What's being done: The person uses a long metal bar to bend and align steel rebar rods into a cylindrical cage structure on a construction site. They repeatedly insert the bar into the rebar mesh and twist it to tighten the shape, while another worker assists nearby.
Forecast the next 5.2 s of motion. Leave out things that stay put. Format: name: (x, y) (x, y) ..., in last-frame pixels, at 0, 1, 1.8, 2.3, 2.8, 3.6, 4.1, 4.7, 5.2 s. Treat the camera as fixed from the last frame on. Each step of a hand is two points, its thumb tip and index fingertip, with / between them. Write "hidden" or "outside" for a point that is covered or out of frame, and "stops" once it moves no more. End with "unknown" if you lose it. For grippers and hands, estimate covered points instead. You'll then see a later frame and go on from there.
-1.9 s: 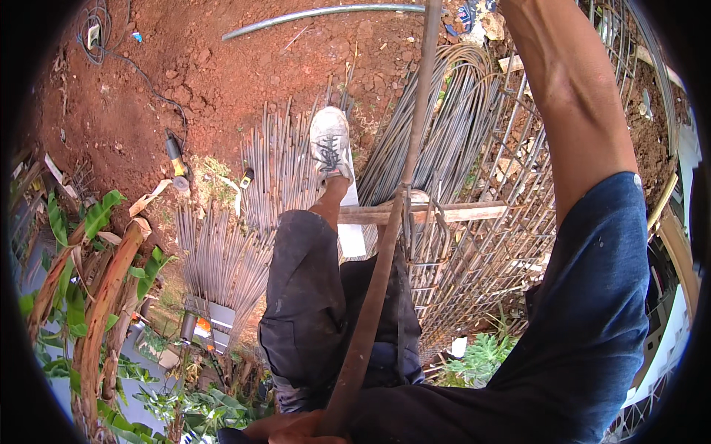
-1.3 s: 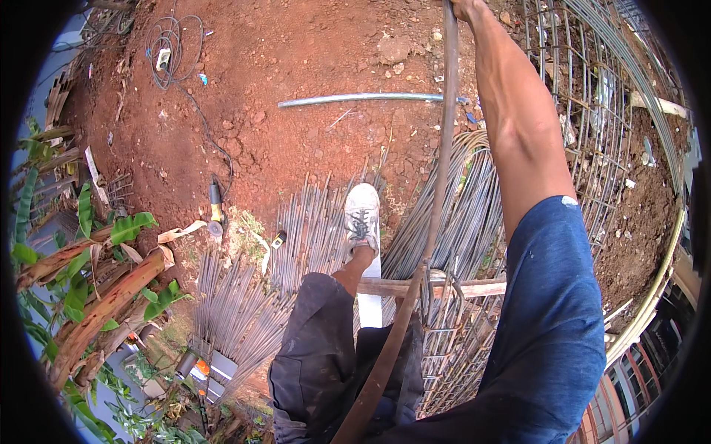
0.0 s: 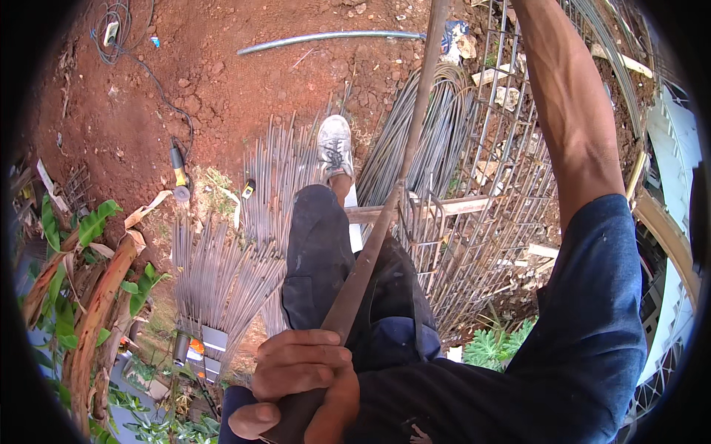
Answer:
rusty hollow metal pipe: (358, 283) (358, 345) (369, 318) (362, 313) (357, 298) (442, 320) (426, 358) (395, 365) (378, 387)
rebar bending bar with blue handle: (425, 78) (433, 99) (426, 98) (427, 91) (426, 91) (441, 91) (453, 90) (535, 124) (530, 82)
left hand: (308, 437)/(267, 408) outside/(240, 430) (222, 416)/(269, 407) (358, 440)/(304, 422) (347, 397)/(315, 392) outside/(355, 426) outside/(405, 441) (289, 405)/(302, 384) (445, 391)/(408, 380)

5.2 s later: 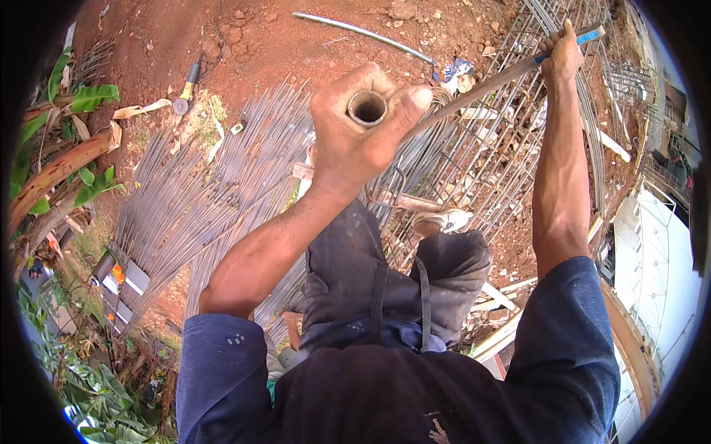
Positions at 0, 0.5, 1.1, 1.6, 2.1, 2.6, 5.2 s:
rusty hollow metal pipe: (368, 110) (422, 147) (456, 159) (461, 137) (471, 138) (452, 200) (399, 173)
rebar bending bar with blue handle: (494, 82) (474, 102) (465, 100) (487, 95) (478, 100) (474, 130) (466, 285)
left hand: (422, 100)/(388, 124) (420, 85)/(399, 116) (439, 95)/(422, 136) (458, 73)/(437, 96) (472, 77)/(448, 96) (491, 106)/(469, 118) (512, 43)/(499, 38)
right hand: (564, 23)/(562, 37) (571, 28)/(561, 31) (562, 15)/(537, 24) (587, 23)/(554, 15) (586, 13)/(575, 18) (622, 55)/(610, 61) (575, 368)/(562, 356)

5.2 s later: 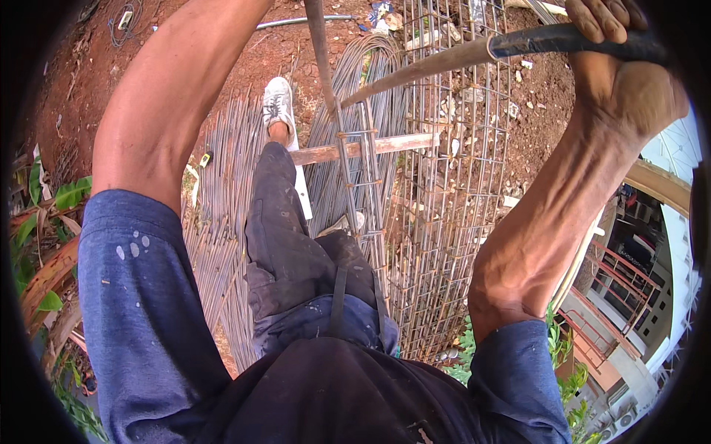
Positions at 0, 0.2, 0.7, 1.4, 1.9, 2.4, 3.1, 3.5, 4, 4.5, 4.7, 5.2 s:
rusty hollow metal pipe: (320, 47) (299, 26) (309, 54) (302, 39) (311, 19) (307, 41) (291, 92) (289, 73) (273, 33) (287, 20) (316, 23) (321, 42)
rebar bending bar with blue handle: (455, 58) (435, 13) (461, 145) (460, 95) (524, 99) (566, 77) (557, 106) (570, 99) (540, 79) (527, 71) (494, 56) (495, 223)

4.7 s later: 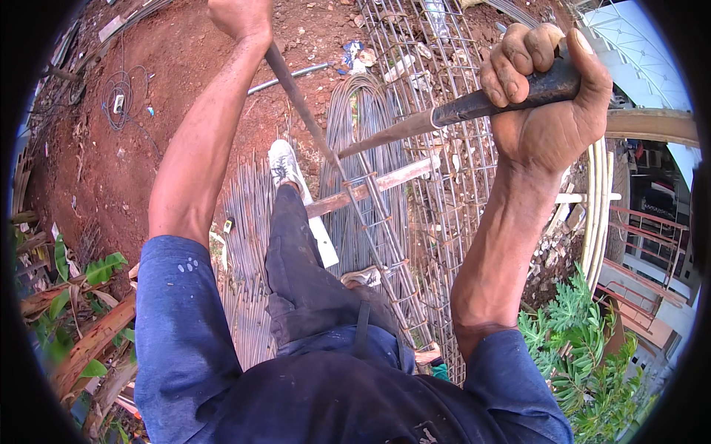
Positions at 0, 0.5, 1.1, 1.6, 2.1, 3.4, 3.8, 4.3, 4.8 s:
rusty hollow metal pipe: (295, 98) (304, 113) (300, 119) (303, 113) (281, 124) outside (309, 365) (266, 208) (293, 144)
rebar bending bar with blue handle: (428, 121) (452, 256) (413, 277) (435, 303) (415, 245) (559, 254) (544, 269) (501, 271) (491, 264)
left hand: outside outside outside outside (226, 2)/(228, 17) unknown
right hand: (589, 45)/(554, 74) (605, 258)/(558, 252) (558, 328)/(526, 306) (526, 359)/(514, 330) (574, 264)/(549, 243) (639, 265)/(634, 270) (598, 272)/(594, 278) (546, 274)/(542, 273) (530, 269)/(525, 268)

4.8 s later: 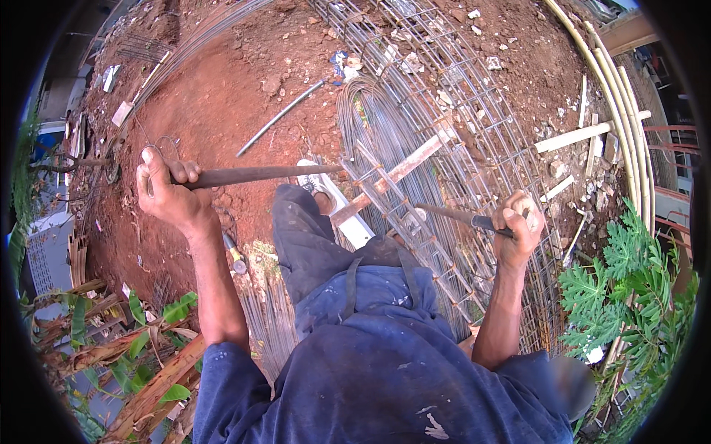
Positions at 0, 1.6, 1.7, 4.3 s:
rusty hollow metal pipe: (250, 174) (247, 123) (247, 123) hidden
rebar bending bar with blue handle: (467, 218) (399, 124) (400, 124) hidden
left hand: (145, 150)/(162, 170) (163, 67)/(169, 76) (163, 66)/(168, 75) unknown
right hand: (511, 213)/(510, 213) (476, 22)/(487, 37) (476, 18)/(484, 31) unknown

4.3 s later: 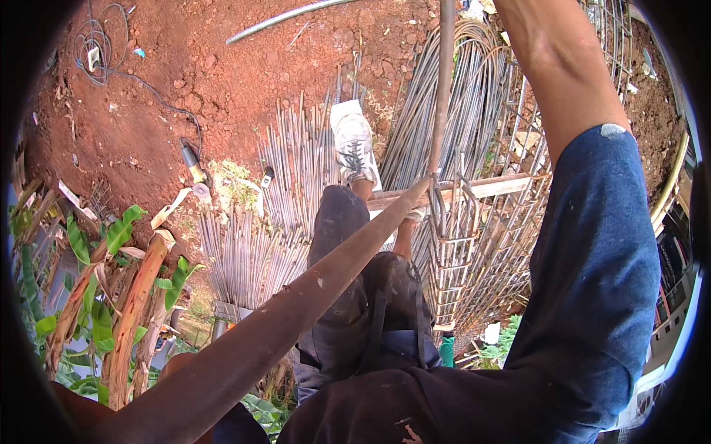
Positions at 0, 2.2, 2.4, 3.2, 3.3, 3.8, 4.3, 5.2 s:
rusty hollow metal pipe: hidden hidden hidden (450, 178) (415, 186) (436, 130) (473, 117) (410, 68)
rebar bending bar with blue handle: hidden (598, 277) (593, 236) (531, 422) (545, 410) (571, 396) outside (498, 373)

